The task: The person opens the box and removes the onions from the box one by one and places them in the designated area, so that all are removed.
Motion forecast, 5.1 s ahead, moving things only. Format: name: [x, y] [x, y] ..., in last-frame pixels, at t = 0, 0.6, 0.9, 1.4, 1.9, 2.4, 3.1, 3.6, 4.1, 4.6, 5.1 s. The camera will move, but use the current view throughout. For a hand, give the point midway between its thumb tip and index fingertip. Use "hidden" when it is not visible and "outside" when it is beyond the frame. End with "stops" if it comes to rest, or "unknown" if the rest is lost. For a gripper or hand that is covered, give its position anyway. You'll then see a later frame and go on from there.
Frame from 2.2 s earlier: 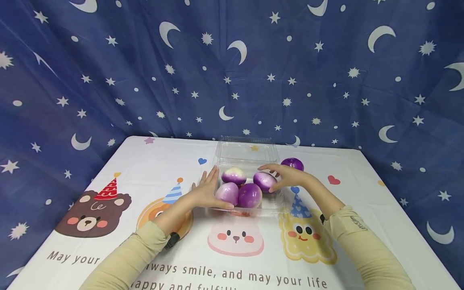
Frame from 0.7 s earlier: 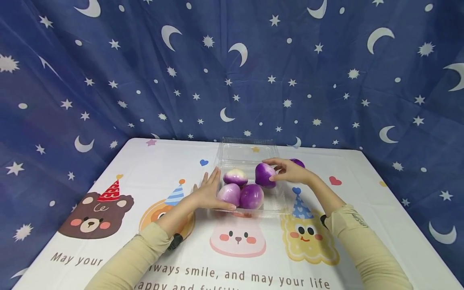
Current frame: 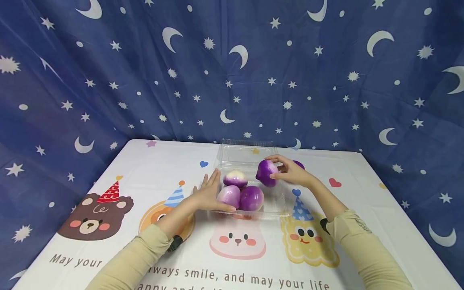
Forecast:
dark purple onion: [268, 173] [271, 172] [273, 171] [281, 170] [290, 168] [298, 167] [311, 168] [317, 166] [320, 164] [320, 167] [318, 171]
right hand: [266, 168] [271, 167] [273, 167] [281, 166] [290, 165] [301, 164] [313, 168] [318, 163] [323, 163] [323, 167] [320, 172]

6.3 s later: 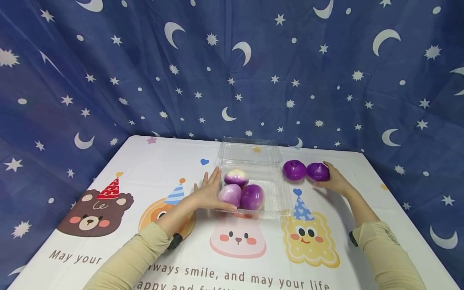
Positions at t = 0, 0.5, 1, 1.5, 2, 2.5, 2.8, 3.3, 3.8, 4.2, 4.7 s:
right hand: [319, 173] [320, 171] [316, 165] [303, 165] [285, 171] [273, 183] [267, 191] [260, 195] [255, 199] [252, 201] [250, 203]

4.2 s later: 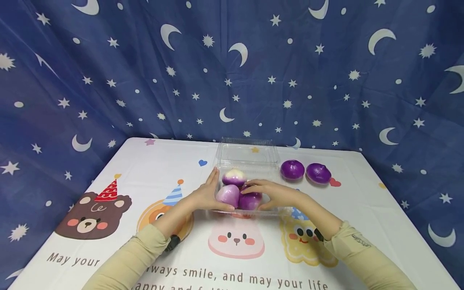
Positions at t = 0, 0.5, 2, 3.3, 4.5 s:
purple onion with cream top: [250, 198] [250, 198] [262, 192] [277, 183] [294, 181]
right hand: [250, 201] [248, 203] [261, 195] [275, 185] [291, 181]

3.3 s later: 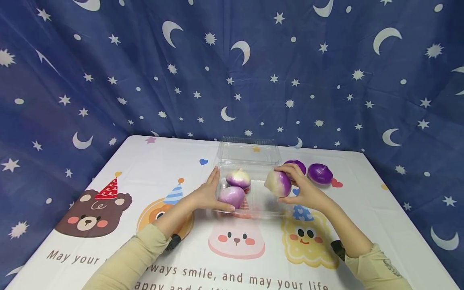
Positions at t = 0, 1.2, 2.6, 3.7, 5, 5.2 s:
purple onion with cream top: [278, 184] [295, 181] [329, 173] [346, 161] [347, 176] [346, 176]
right hand: [276, 185] [292, 182] [328, 172] [348, 160] [349, 174] [349, 175]

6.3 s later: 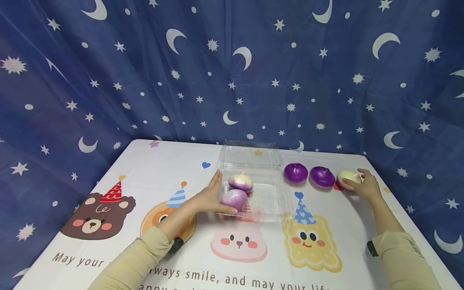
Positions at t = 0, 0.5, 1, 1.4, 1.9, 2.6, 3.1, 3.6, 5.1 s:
right hand: [351, 174] [351, 164] [336, 161] [322, 161] [294, 168] [262, 184] [248, 192] [237, 196] [236, 195]

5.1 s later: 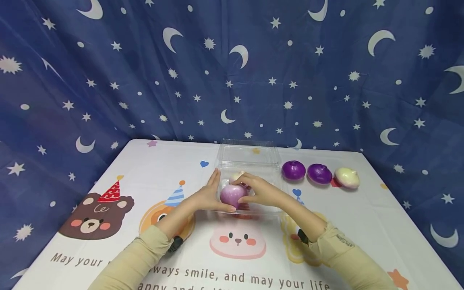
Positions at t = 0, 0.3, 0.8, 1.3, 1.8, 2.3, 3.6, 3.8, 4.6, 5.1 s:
light purple onion: [233, 197] [236, 196] [243, 195] [249, 192] [262, 188] [272, 186] [289, 178] [291, 179] [302, 182] [304, 186]
right hand: [234, 193] [237, 193] [245, 192] [253, 190] [263, 184] [273, 184] [287, 175] [289, 174] [300, 178] [304, 182]

